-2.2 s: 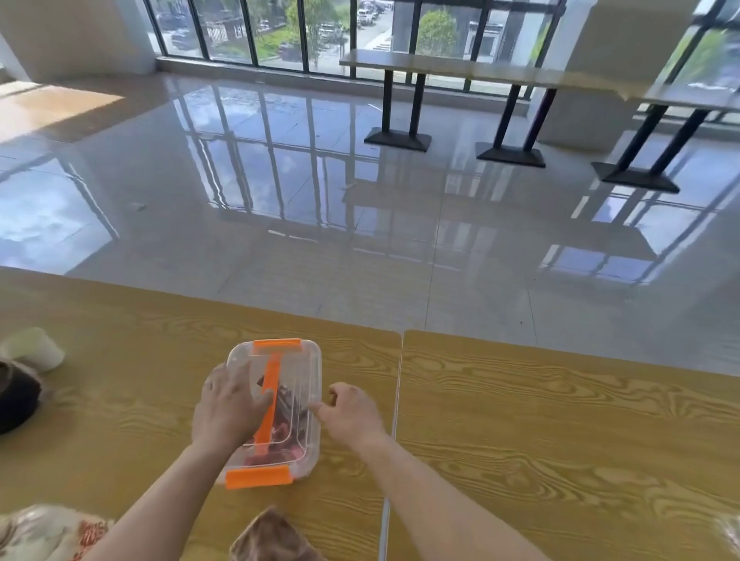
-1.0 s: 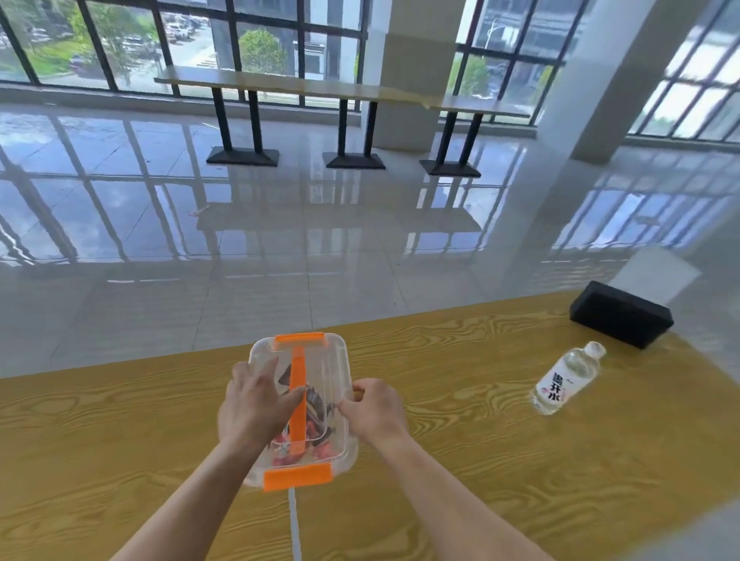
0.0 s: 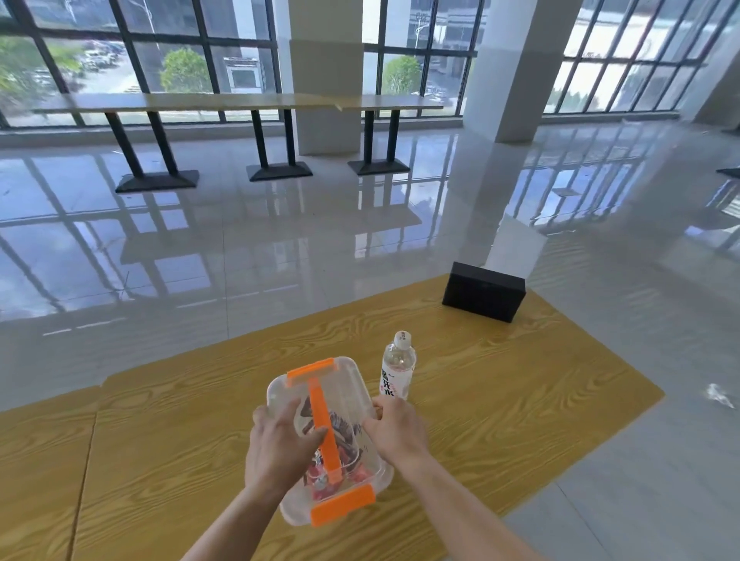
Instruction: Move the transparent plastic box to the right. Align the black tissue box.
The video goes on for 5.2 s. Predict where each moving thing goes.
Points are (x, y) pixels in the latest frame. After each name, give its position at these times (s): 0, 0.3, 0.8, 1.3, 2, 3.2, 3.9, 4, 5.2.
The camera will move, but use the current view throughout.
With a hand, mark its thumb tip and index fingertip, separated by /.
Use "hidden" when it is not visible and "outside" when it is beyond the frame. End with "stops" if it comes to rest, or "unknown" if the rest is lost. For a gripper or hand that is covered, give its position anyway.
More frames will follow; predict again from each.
transparent plastic box with orange handle and clips: (327, 440) (335, 426) (341, 419) (345, 415) (344, 411) (300, 399) stops
left hand: (327, 422)/(303, 393) (334, 408)/(312, 380) (331, 400)/(307, 358) (358, 397)/(342, 354) (361, 392)/(343, 350) (462, 419)/(440, 382) (524, 356)/(505, 325) (519, 344)/(500, 315) (474, 266)/(459, 265)
right hand: (373, 418)/(377, 428) (381, 399)/(383, 408) (373, 413)/(382, 392) (386, 405)/(392, 401) (389, 398)/(392, 394) (496, 384)/(489, 358) (557, 344)/(549, 324) (552, 333)/(546, 315) (518, 286)/(524, 271)

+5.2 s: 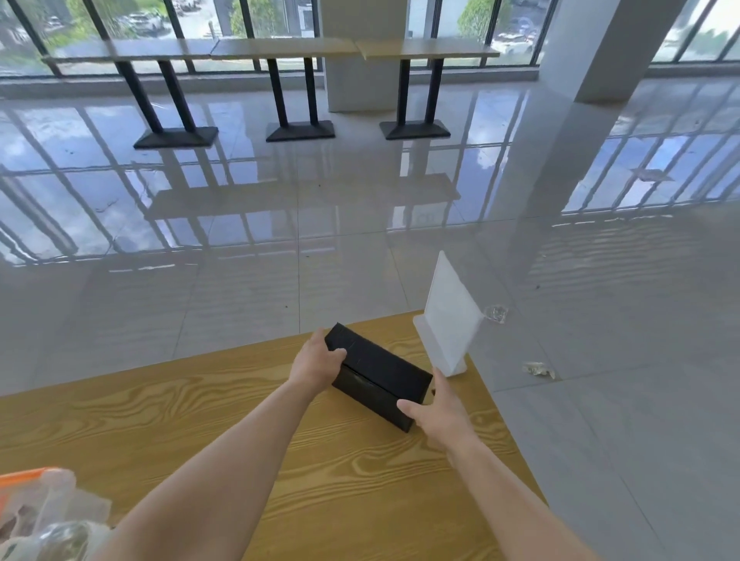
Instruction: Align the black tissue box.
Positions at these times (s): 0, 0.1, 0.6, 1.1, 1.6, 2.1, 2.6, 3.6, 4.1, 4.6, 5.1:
black tissue box: (377, 376) (376, 377) (373, 381) (368, 418) (370, 424) (371, 409) (373, 387) (374, 364) stops
left hand: (342, 348)/(331, 337) (340, 354)/(339, 344) (321, 354)/(320, 355) (313, 421)/(312, 416) (318, 430)/(312, 416) (321, 412)/(316, 394) (326, 388)/(320, 373) (346, 389)/(333, 357) stops
right hand: (398, 400)/(434, 362) (397, 403)/(433, 367) (403, 423)/(420, 372) (409, 452)/(416, 417) (414, 441)/(431, 418) (410, 429)/(420, 414) (409, 403)/(424, 391) (415, 381)/(429, 355) (419, 371)/(428, 347) (426, 372)/(431, 350) (428, 374)/(433, 353)

